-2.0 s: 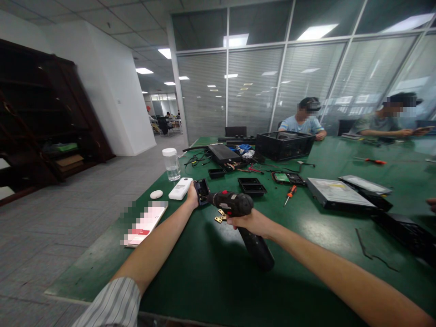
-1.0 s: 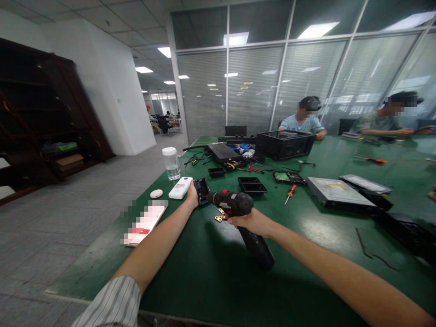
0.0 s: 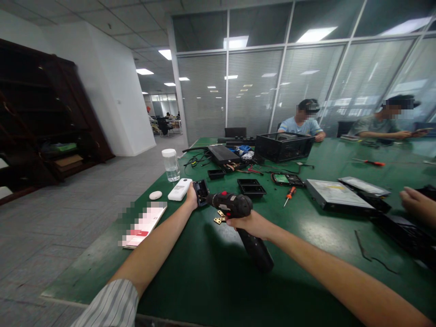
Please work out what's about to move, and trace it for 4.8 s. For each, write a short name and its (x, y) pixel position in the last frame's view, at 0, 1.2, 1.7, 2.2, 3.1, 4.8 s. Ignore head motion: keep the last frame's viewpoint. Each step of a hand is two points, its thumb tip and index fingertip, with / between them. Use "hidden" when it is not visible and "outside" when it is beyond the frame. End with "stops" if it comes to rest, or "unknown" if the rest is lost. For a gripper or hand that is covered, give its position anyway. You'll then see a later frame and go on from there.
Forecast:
right hand: (226, 224)/(226, 220) (227, 223)/(226, 217) (227, 223)/(226, 218) (226, 223)/(226, 218) (226, 222)/(225, 219) (224, 222)/(220, 208)

